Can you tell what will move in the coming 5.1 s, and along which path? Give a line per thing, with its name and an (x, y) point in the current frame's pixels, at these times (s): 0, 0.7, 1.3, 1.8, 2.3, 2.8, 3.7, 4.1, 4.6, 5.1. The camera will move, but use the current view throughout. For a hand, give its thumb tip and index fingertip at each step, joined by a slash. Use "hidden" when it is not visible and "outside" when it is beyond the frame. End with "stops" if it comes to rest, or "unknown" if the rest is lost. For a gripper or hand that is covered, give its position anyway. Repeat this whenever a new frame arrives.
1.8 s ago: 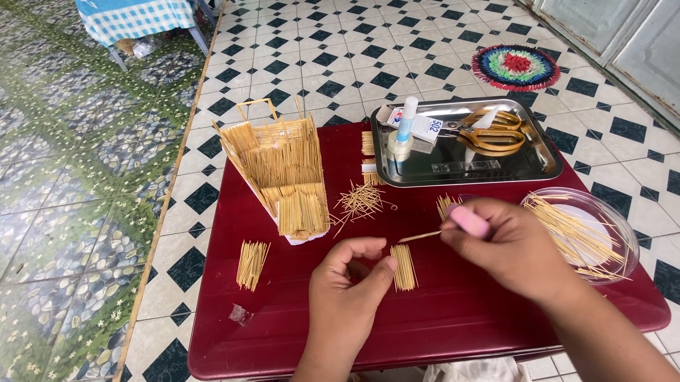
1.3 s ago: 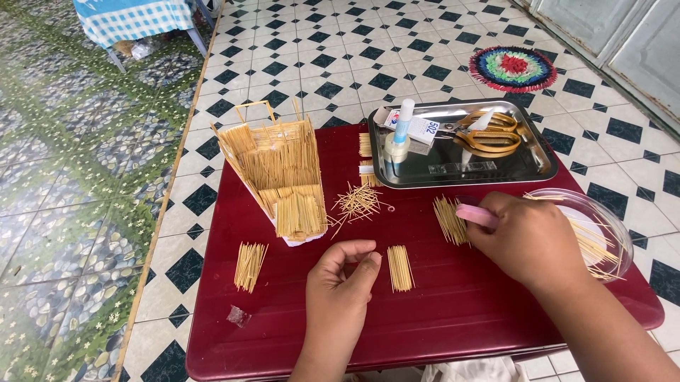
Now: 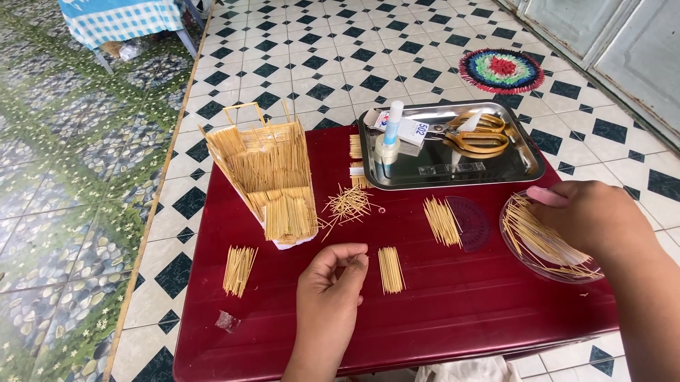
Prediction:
pink nail file: (546, 196) (533, 187) (551, 191) (539, 218) (543, 207) (417, 237) (402, 263) (403, 255) (412, 241) (419, 228)
wooden toothpick: hidden hidden hidden hidden hidden (398, 255) (396, 259) (395, 265) stops
left hand: (364, 258)/(370, 249) (367, 258)/(375, 251) (376, 261)/(384, 256) (373, 261)/(382, 255) (374, 261)/(383, 255) (403, 274)/(403, 265) (396, 274)/(399, 274) (395, 275)/(401, 273) (388, 274)/(400, 273) (389, 275)/(395, 282)
right hand: (530, 200)/(539, 203) (512, 200)/(522, 209) (534, 204)/(559, 218) (525, 238)/(543, 226) (525, 213)/(542, 214) (401, 249)/(409, 261) (402, 266)/(402, 285) (403, 259)/(400, 274) (417, 245)/(417, 263) (424, 234)/(411, 245)

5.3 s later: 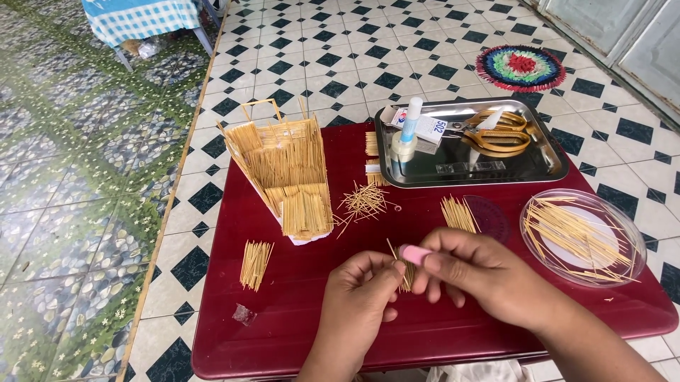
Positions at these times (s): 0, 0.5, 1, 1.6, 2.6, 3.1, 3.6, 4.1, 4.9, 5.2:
pink nail file: (416, 255) (431, 237) (417, 259) (443, 262) (440, 269) (443, 267) (447, 266) (447, 265) (402, 222) (459, 191)
wooden toothpick: (397, 261) (413, 276) (410, 278) (407, 271) (409, 272) (410, 269) (406, 268) (397, 264) (390, 221) (388, 204)
left hand: (402, 265)/(404, 273) (414, 277)/(419, 288) (410, 282)/(421, 285) (408, 269)/(415, 276) (412, 273)/(415, 281) (408, 272)/(413, 278) (406, 270)/(411, 278) (397, 265)/(402, 271) (363, 261)/(371, 246) (363, 253)/(373, 246)
right hand: (426, 259)/(414, 274) (425, 240)/(439, 262) (421, 261)/(422, 283) (415, 317)/(404, 232) (417, 307)/(404, 248) (422, 304)/(408, 248) (421, 296)/(413, 250) (413, 294)/(408, 236) (395, 223)/(399, 223) (445, 200)/(443, 189)

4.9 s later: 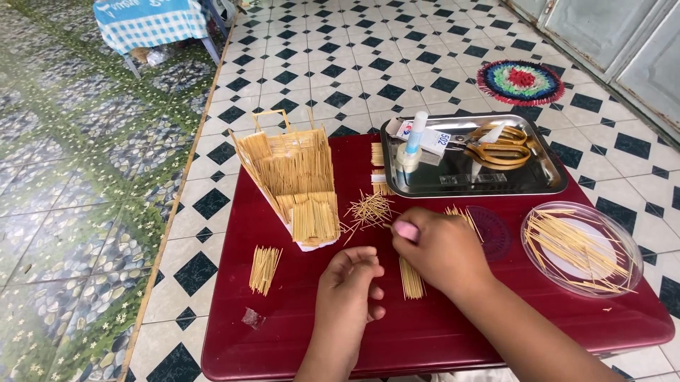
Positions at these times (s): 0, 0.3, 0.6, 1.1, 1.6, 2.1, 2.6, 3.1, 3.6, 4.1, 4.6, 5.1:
pink nail file: (406, 230) (461, 202) (587, 213) (565, 232) (572, 225) (504, 226) (438, 267) (422, 263) (427, 258) (420, 249) (422, 258) (426, 254)
wooden toothpick: (395, 229) (393, 213) hidden hidden hidden hidden hidden hidden hidden hidden hidden hidden
wooden toothpick: hidden hidden hidden hidden hidden hidden (406, 272) (418, 281) (413, 282) (411, 281) (409, 281) (413, 276)
left hand: (369, 268)/(377, 254) (369, 260)/(378, 254) (372, 259)/(382, 254) (375, 261)/(385, 257) (374, 262)/(385, 257) (394, 267)/(403, 262) (412, 278)/(416, 279) (424, 292)/(422, 287) (416, 282)/(419, 288) (414, 282)/(418, 287) (413, 281)/(417, 287) (411, 280)/(412, 284)
right hand: (399, 232)/(403, 232) (447, 210)/(445, 199) (568, 222)/(600, 243) (545, 252)/(584, 258) (556, 231)/(589, 253) (483, 244)/(477, 254) (433, 261)/(429, 276) (434, 268)/(430, 281) (434, 264)/(435, 280) (422, 256)/(429, 273) (426, 262)/(433, 280) (438, 257)/(420, 262)

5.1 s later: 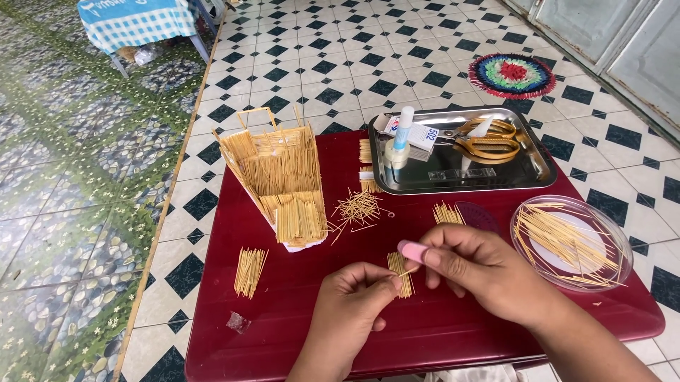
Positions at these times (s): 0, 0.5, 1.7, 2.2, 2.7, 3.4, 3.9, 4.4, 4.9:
pink nail file: (414, 251) (406, 270) (417, 236) (426, 272) (427, 276) (438, 273) (429, 280) (429, 285) (396, 230)
wooden toothpick: (402, 275) (390, 271) (402, 283) (398, 278) (401, 279) (382, 268) (399, 280) (393, 274) hidden
left hand: (400, 279)/(401, 282) (398, 276)/(398, 278) (407, 285)/(408, 289) (402, 279)/(403, 286) (404, 280)/(407, 287) (388, 269)/(388, 274) (401, 281)/(402, 282) (394, 273)/(396, 278) (378, 263)/(385, 261)
right hand: (427, 254)/(409, 261) (417, 271)/(418, 291) (420, 240)/(426, 260) (400, 326)/(392, 238) (403, 315)/(392, 253) (409, 294)/(408, 257) (402, 310)/(391, 252) (397, 293)/(391, 273) (387, 227)/(385, 221)

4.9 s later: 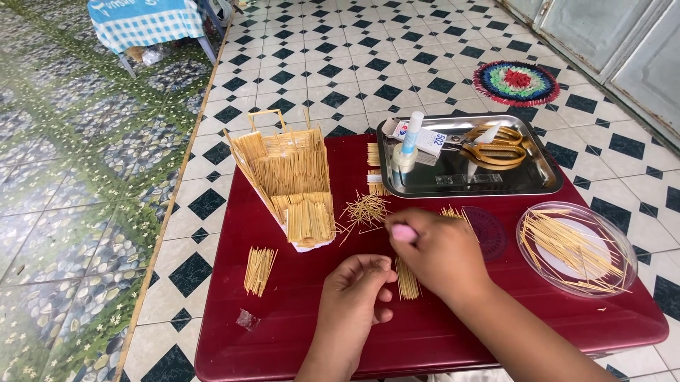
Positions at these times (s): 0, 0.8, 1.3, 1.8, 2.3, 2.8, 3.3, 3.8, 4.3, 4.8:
pink nail file: (404, 232) (449, 237) (447, 237) (448, 235) (447, 235) (447, 236) (444, 238) (441, 241) (442, 243) (451, 238)
left hand: (386, 264)/(392, 263) (369, 265)/(338, 232) (372, 263)/(347, 229) (371, 259)/(345, 229) (372, 255)/(344, 226) (367, 256)/(344, 221) (365, 257)/(356, 219) (355, 252)/(365, 221) (349, 248)/(348, 221) (318, 268)/(342, 221)
right hand: (395, 229)/(392, 224) (433, 236)/(425, 228) (431, 239)/(423, 231) (433, 236)/(425, 229) (433, 237)/(425, 230) (433, 239)/(425, 233) (432, 241)/(423, 237) (429, 244)/(421, 240) (430, 244)/(424, 241) (438, 240)/(430, 235)

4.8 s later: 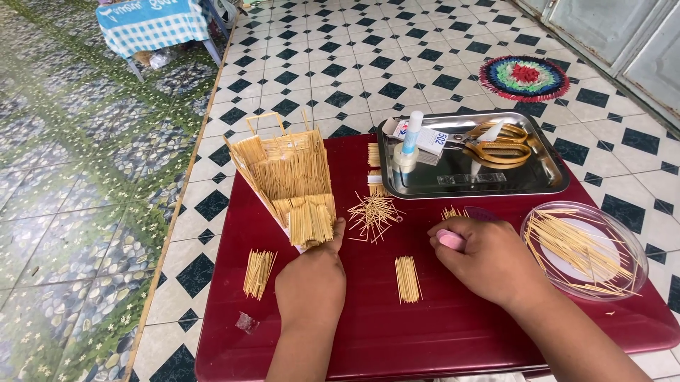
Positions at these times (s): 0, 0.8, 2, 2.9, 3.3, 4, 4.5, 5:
pink nail file: (450, 240) (666, 148) (602, 209) (456, 286) (451, 302) (425, 284) (434, 255) (417, 291)
wooden toothpick: hidden hidden (564, 205) (395, 285) (408, 296) (411, 292) (413, 292) (411, 306)
left hand: (317, 271)/(341, 223) (354, 261)/(371, 224) (368, 278)/(383, 262) (393, 278)/(401, 277) (411, 293)/(415, 296) (415, 297)/(417, 299) (417, 300)/(418, 301) (418, 301)/(419, 313)
right hand: (437, 242)/(430, 237) (628, 138)/(606, 142) (580, 216)/(572, 227) (419, 316)/(409, 272) (414, 341)/(398, 259) (434, 293)/(410, 290) (438, 265)/(441, 280) (420, 294)/(429, 310)

